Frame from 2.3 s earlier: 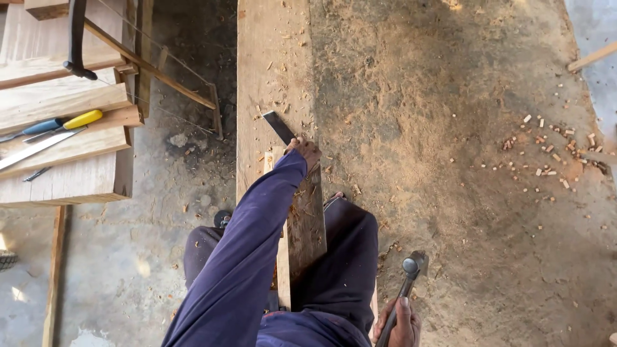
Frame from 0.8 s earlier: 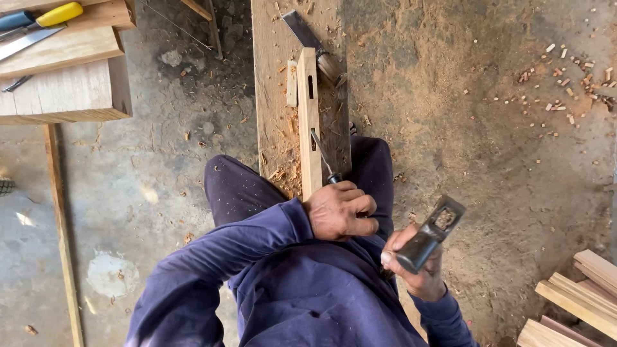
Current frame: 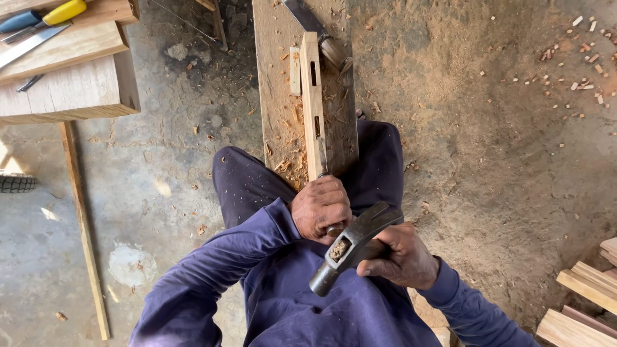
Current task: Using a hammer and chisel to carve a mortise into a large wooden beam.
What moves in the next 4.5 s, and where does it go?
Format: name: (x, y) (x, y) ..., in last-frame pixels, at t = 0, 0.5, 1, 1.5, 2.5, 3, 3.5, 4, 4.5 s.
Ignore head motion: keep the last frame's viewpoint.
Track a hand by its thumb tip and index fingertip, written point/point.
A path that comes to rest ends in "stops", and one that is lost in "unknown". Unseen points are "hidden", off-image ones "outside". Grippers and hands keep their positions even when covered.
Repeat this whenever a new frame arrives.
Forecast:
claw hammer: (359, 246) (347, 232) (345, 241) (343, 238) (385, 266) (358, 213) (351, 210) (365, 204) (351, 247)
narrow chisel with orange-brown handle: (327, 188) (323, 177) (319, 166) (316, 163) (337, 180) (325, 169) (320, 165) (310, 79) (322, 179)
left hand: (346, 226)/(347, 217) (340, 203)/(330, 197) (335, 204)/(331, 195) (327, 202)/(329, 189) (372, 192)/(354, 192) (347, 203)/(345, 188) (339, 199)/(338, 189) (336, 70)/(331, 77) (347, 204)/(332, 201)
right hand: (360, 274)/(368, 254) (353, 270)/(362, 246) (346, 249)/(364, 228) (342, 249)/(368, 227) (396, 268)/(401, 239) (360, 232)/(372, 218) (352, 231)/(362, 211) (363, 231)/(368, 222) (353, 267)/(354, 247)

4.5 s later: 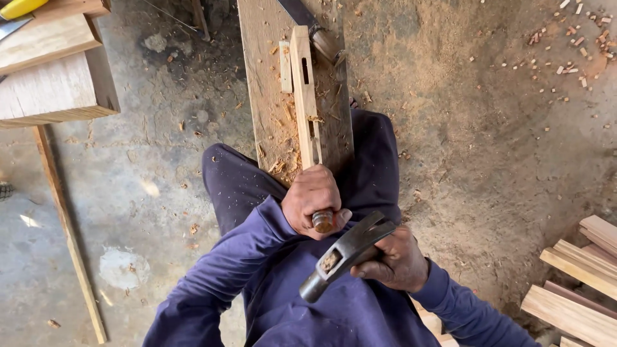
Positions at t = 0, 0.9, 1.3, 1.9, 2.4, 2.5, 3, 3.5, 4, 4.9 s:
claw hammer: (352, 254) (353, 260) (338, 218) (360, 200) (387, 269) (391, 276) (354, 238) (344, 229) (347, 233) (368, 194)
narrow chisel with orange-brown handle: (320, 185) (317, 179) (312, 172) (309, 116) (328, 176) (329, 175) (321, 176) (319, 170) (320, 166) (266, 143)
left hand: (347, 210)/(331, 208) (339, 205)/(331, 204) (328, 204)/(325, 191) (338, 125)/(326, 125) (365, 196)/(350, 192) (364, 194)/(349, 192) (345, 201)/(342, 191) (340, 208)/(333, 195) (335, 205)/(333, 190) (290, 144)/(309, 117)
right hand: (355, 276)/(355, 253) (366, 268)/(368, 242) (343, 233)/(368, 219) (351, 228)/(358, 227) (386, 278)/(382, 265) (379, 257)/(382, 253) (356, 246)/(366, 229) (347, 239)/(351, 218) (347, 239)/(363, 221) (372, 213)/(376, 219)

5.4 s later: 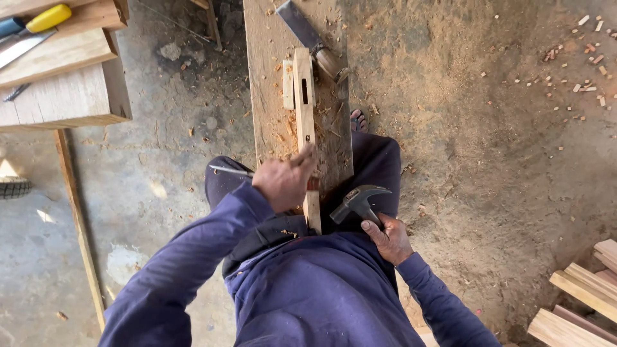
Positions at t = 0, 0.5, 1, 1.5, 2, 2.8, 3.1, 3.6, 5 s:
claw hammer: (362, 207) (389, 204) (400, 208) (396, 203) (418, 217) (454, 245) (404, 200) (414, 171) (438, 218)
narrow chisel with orange-brown handle: (268, 178) (267, 127) (278, 121) (298, 156) (334, 195) (339, 175) (336, 166) (334, 156) (355, 166)
left hand: (307, 174)/(316, 147) (306, 119)/(286, 122) (299, 109)/(287, 114) (326, 150)/(310, 152) (366, 225)/(357, 218) (369, 194)/(362, 184) (370, 181)/(359, 174) (371, 171)/(356, 154) (390, 192)/(386, 173)
right hand: (365, 223)/(369, 227) (384, 215)/(381, 226) (395, 220)/(391, 231) (393, 216)/(387, 223) (415, 229)/(403, 230) (431, 257)/(425, 240) (402, 232)/(402, 228) (412, 203)/(411, 213) (443, 230)/(414, 232)

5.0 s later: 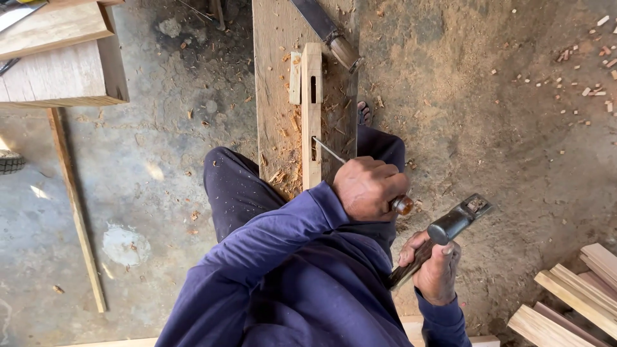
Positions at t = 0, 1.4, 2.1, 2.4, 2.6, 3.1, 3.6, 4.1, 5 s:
claw hammer: (443, 234) (418, 186) (487, 268) (456, 266) (447, 269) (448, 266) (421, 217) (449, 234) (416, 278)
narrow chisel with orange-brown handle: (364, 176) (354, 164) (359, 225) (347, 205) (346, 206) (344, 202) (343, 193) (346, 182) (335, 221)
left hand: (399, 206)/(397, 188) (397, 177)/(382, 165) (400, 276)/(395, 258) (382, 234)/(371, 229) (382, 231)/(368, 228) (379, 227)/(362, 223) (373, 214)/(363, 207) (379, 192)/(365, 189) (366, 255)/(354, 248)
right hand: (449, 249)/(417, 244) (411, 221)/(413, 222) (469, 266)/(446, 264) (451, 285)/(430, 271) (443, 285)/(421, 277) (436, 283)/(424, 270) (414, 248)/(426, 252) (412, 238)/(413, 240) (411, 300)/(392, 276)

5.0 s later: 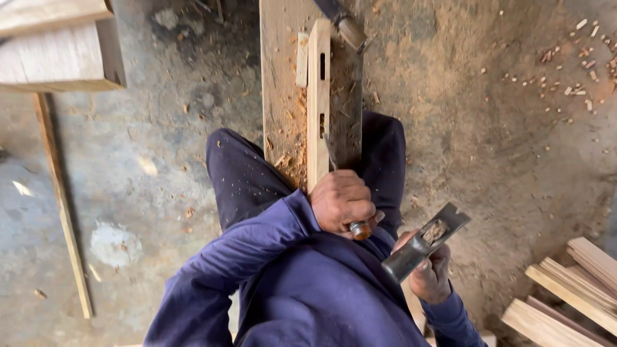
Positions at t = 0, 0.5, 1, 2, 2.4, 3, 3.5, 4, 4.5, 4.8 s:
claw hammer: (424, 246) (385, 246) (363, 274) (351, 214) (371, 205) (372, 239) (388, 238) (388, 249) (362, 226) (352, 230)
narrow chisel with orange-brown handle: (343, 187) (336, 184) (336, 188) (326, 175) (319, 55) (346, 180) (345, 171) (342, 167) (333, 176) (332, 179)
left hand: (375, 219)/(364, 212) (373, 201)/(357, 200) (362, 210)/(351, 206) (342, 207)/(347, 190) (347, 26)/(341, 46) (382, 199)/(371, 197) (382, 191)/(370, 190) (374, 193)/(364, 185) (361, 209)/(356, 197) (360, 204)/(354, 197)
right hand: (420, 265)/(399, 248) (385, 263)/(382, 253) (364, 274)/(373, 258) (351, 236)/(371, 218) (374, 229)/(381, 227) (375, 254)/(373, 239) (389, 255)/(385, 238) (390, 244)/(382, 230) (361, 240)/(367, 220) (352, 246)/(362, 219)

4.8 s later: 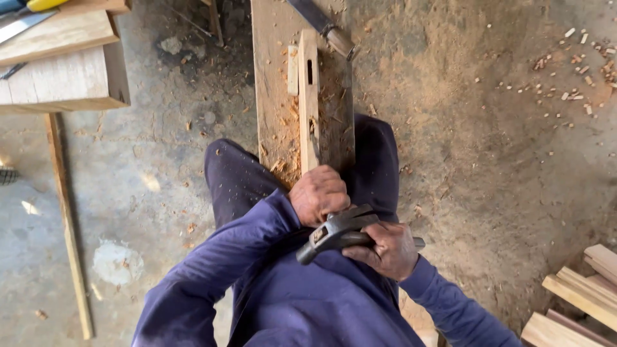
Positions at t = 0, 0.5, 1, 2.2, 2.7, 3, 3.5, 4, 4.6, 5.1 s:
claw hammer: (347, 234) (341, 218) (357, 209) (345, 286) (338, 262) (344, 264) (364, 213) (372, 193) (363, 188) (362, 190)
narrow chisel with orange-brown handle: (322, 183) (321, 171) (321, 100) (322, 176) (319, 170) (320, 170) (316, 142) (264, 102) (277, 126) (282, 146)
left hand: (350, 207)/(343, 199) (340, 205)/(338, 193) (346, 109)/(346, 100) (345, 201)/(337, 196) (344, 199)/(336, 195) (342, 197)/(336, 191) (341, 139)/(334, 133) (315, 98)/(305, 90) (304, 127)/(303, 121) (290, 137)/(307, 108)
right hand: (347, 250)/(357, 224) (341, 238)/(355, 216) (350, 238)/(369, 234) (349, 262)/(354, 250) (341, 256)/(360, 236) (341, 268)/(357, 240) (362, 239)/(373, 232) (374, 206)/(383, 216) (370, 201)/(376, 209) (371, 203)/(376, 211)

